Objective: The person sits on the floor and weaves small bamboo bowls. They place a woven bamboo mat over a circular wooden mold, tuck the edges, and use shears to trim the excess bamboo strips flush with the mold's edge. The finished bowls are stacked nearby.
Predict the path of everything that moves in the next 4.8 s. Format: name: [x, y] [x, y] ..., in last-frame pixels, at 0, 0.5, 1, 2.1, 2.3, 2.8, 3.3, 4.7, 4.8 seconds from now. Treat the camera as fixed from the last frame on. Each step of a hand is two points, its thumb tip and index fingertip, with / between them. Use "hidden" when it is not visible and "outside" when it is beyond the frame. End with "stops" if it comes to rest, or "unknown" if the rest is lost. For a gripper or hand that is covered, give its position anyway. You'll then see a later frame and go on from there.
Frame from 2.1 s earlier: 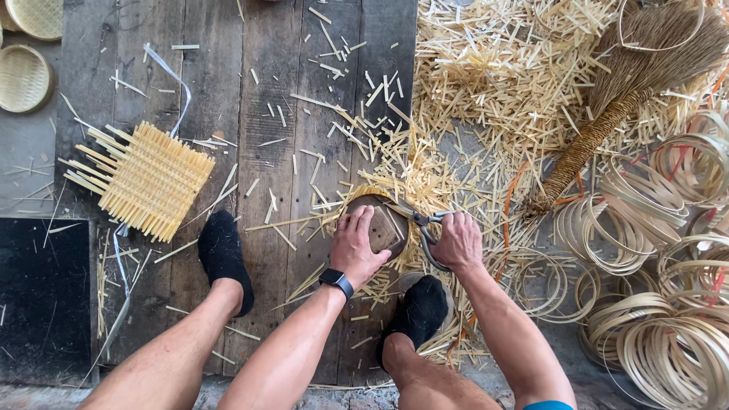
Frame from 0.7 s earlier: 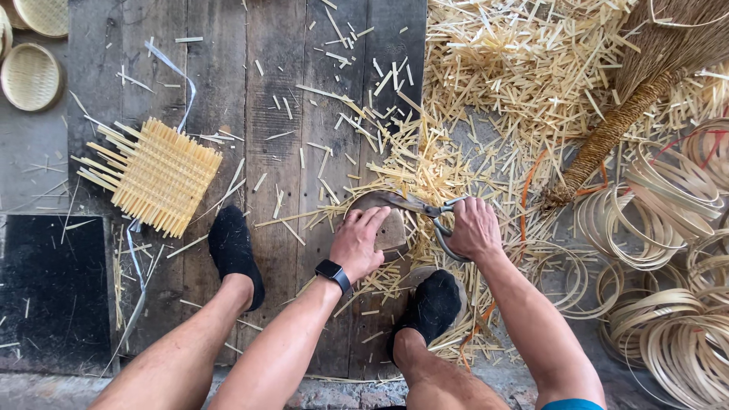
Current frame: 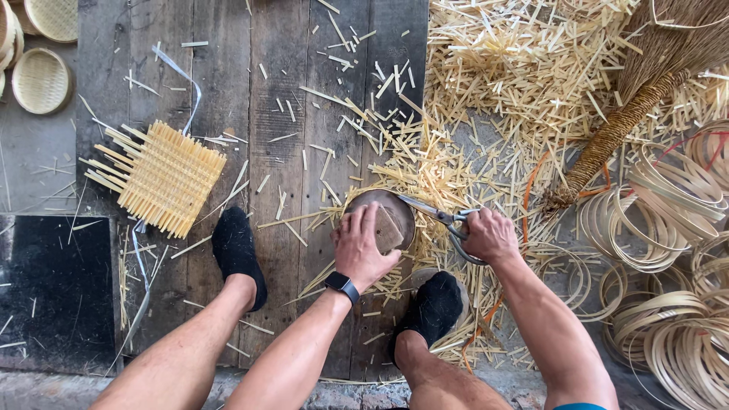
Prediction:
metal shears: [444, 218] [451, 216] [448, 222] [447, 219] [445, 219] [483, 198] stops
round wooden mold with block handle: [380, 224] [380, 226] [385, 228] [384, 228] [384, 229] [381, 232] [397, 244] [386, 242] [385, 237]
small woven bamboo bowl: [380, 224] [380, 226] [385, 228] [384, 228] [384, 229] [381, 232] [396, 244] [386, 245] [385, 240]
left hand: [394, 257]/[377, 204] [397, 253]/[376, 203] [396, 251]/[377, 200] [371, 254]/[404, 215] [373, 258]/[406, 220] [378, 215]/[365, 189] [388, 212]/[383, 208] [356, 238]/[360, 243] [362, 254]/[367, 260]
right hand: [463, 226]/[477, 225] [461, 228]/[480, 230] [463, 229]/[477, 225] [460, 232]/[479, 235] [452, 234]/[478, 220] [476, 229]/[503, 217] [425, 225]/[426, 226] [423, 252]/[420, 251] [418, 257]/[416, 257]

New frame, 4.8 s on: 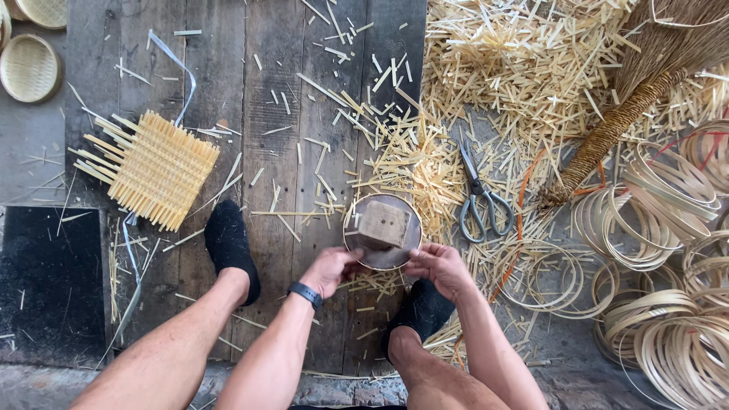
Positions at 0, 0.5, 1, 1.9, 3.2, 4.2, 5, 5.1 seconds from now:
round wooden mold with block handle: [382, 230] [379, 235] [397, 245] [435, 255] [356, 234] [349, 260] hidden hidden
small woven bamboo bowl: [382, 233] [377, 236] [382, 225] [336, 170] [291, 15] stops
square woven bamboo mat: [163, 170] [163, 170] [163, 170] [163, 170] [163, 172] [342, 215] [362, 222] [363, 222]
left hand: [359, 248]/[363, 254] [358, 251]/[355, 261] [382, 218]/[379, 211] [300, 130]/[311, 162] [194, 190]/[168, 171] [317, 251]/[319, 246] [330, 228]/[327, 218] [331, 226]/[325, 216]
right hand: [414, 251]/[413, 251] [410, 248]/[419, 243] [380, 259]/[410, 240] [453, 261]/[444, 251] [385, 245]/[381, 238] [418, 222]/[398, 220] [391, 228]/[400, 221] [393, 226]/[400, 219]

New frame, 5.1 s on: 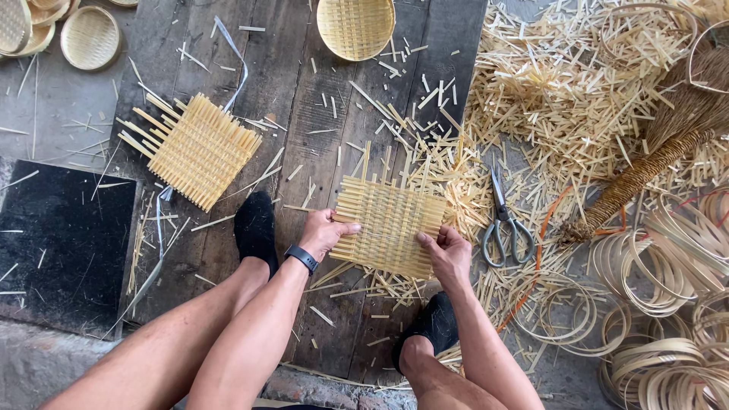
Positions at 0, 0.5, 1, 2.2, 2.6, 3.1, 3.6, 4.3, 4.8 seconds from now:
thin bamboo hoop: hidden hidden hidden [604, 268] [522, 288] [427, 395] [426, 364] [411, 256] [402, 228]
left hand: [357, 227]/[351, 216] [383, 257]/[381, 259] [382, 254]/[379, 258] [483, 308]/[484, 289] [468, 280]/[479, 290] [425, 249]/[433, 316] [409, 247]/[421, 285] [367, 199]/[362, 225] [364, 210]/[364, 208]
right hand: [419, 234]/[424, 229] [420, 232]/[427, 229] [420, 227]/[429, 225] [578, 288]/[585, 279] [520, 328]/[559, 304] [416, 331]/[421, 317] [415, 284]/[428, 268] [489, 224]/[475, 249] [440, 229]/[448, 223]

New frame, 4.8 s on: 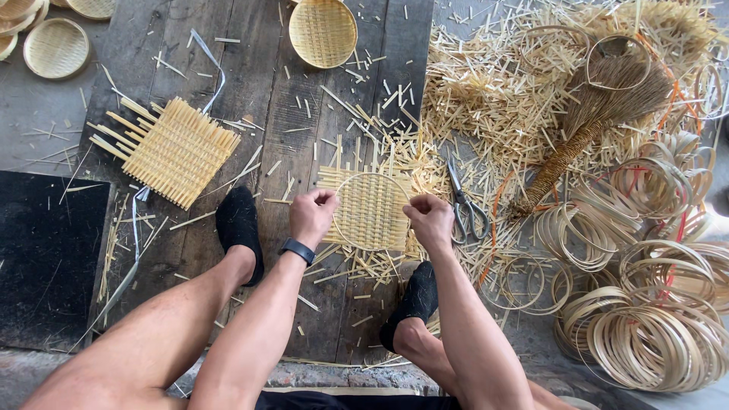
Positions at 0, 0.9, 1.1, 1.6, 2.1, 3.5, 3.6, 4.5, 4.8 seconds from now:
square woven bamboo mat: [367, 208] [367, 208] [367, 208] [367, 208] [367, 208] [382, 187] [381, 190] [377, 210] [375, 199]
left hand: [335, 197]/[335, 196] [340, 202]/[334, 199] [340, 202]/[335, 199] [338, 205]/[332, 200] [339, 197]/[332, 198] [379, 163]/[376, 167] [378, 164]/[376, 169] [346, 189]/[345, 190] [332, 181]/[323, 179]
right hand: [405, 208]/[411, 203] [405, 206]/[407, 200] [407, 205]/[409, 199] [406, 201]/[409, 199] [405, 203]/[407, 199] [390, 162]/[390, 162] [390, 168]/[390, 170] [364, 166]/[374, 175] [378, 191]/[388, 175]

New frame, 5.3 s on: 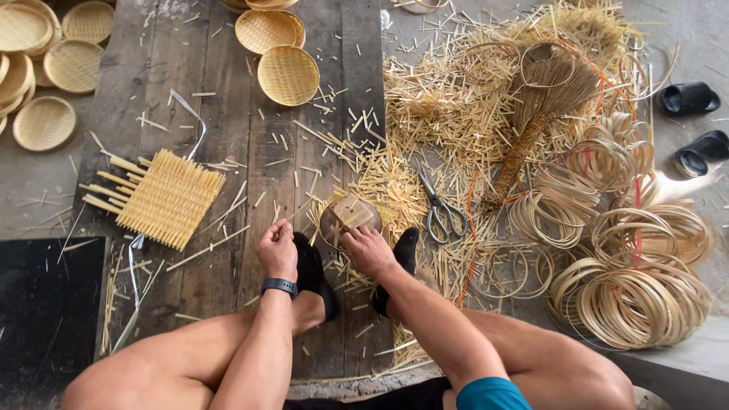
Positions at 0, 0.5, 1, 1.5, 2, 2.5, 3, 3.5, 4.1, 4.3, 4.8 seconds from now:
metal shears: [435, 202] [435, 202] [435, 202] [435, 202] [432, 219] [411, 221] [410, 221] [404, 218] [409, 217] stops
round wooden mold with block handle: [350, 220] [341, 224] [358, 203] [372, 209] [373, 203] [372, 210] [368, 206] stops
square woven bamboo mat: [350, 216] [341, 225] [358, 206] [372, 209] [372, 203] [371, 208] stops
thin bamboo hoop: [350, 220] [341, 224] [358, 203] [372, 209] [373, 203] [372, 210] [368, 206] stops
left hand: [288, 225]/[287, 220] [292, 231]/[290, 228] [303, 218]/[300, 215] [373, 222]/[348, 196] [388, 219]/[348, 193] [383, 227]/[349, 197] [374, 225]/[358, 188] [370, 230]/[370, 190] [383, 225]/[344, 191] [380, 231]/[353, 192] [378, 229]/[357, 188]
right hand: [348, 245]/[342, 230] [368, 252]/[371, 212] [348, 233]/[353, 191] [420, 208]/[432, 197] [433, 237]/[447, 233] [421, 229]/[436, 224] [425, 225]/[435, 220] [422, 222]/[430, 218] [426, 220]/[434, 220] [417, 221]/[431, 210] [417, 223]/[431, 208]

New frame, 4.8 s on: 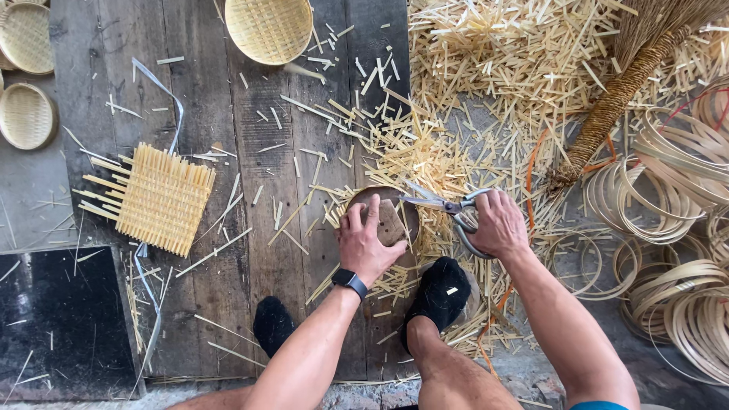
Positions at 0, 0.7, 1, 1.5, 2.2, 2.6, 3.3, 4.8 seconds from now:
metal shears: [451, 207] [443, 212] [430, 206] [428, 207] [435, 216] [429, 208] [434, 206] [480, 182]
round wooden mold with block handle: [383, 221] [381, 221] [381, 220] [378, 220] [378, 222] [381, 225] [378, 228] [389, 238]
square woven bamboo mat: [383, 221] [381, 221] [381, 220] [378, 220] [378, 222] [381, 225] [378, 227] [389, 236]
thin bamboo hoop: [383, 221] [381, 221] [381, 220] [378, 220] [378, 222] [381, 225] [378, 227] [389, 236]
left hand: [402, 244]/[374, 194] [398, 246]/[375, 194] [391, 251]/[387, 196] [388, 245]/[366, 200] [388, 248]/[371, 202] [380, 255]/[382, 206] [368, 252]/[389, 215] [372, 214]/[365, 206]
right hand: [459, 224]/[482, 201] [468, 220]/[477, 217] [449, 220]/[467, 205] [444, 223]/[462, 203] [458, 226]/[470, 227] [450, 220]/[463, 209] [457, 209]/[469, 204] [412, 213]/[415, 214]

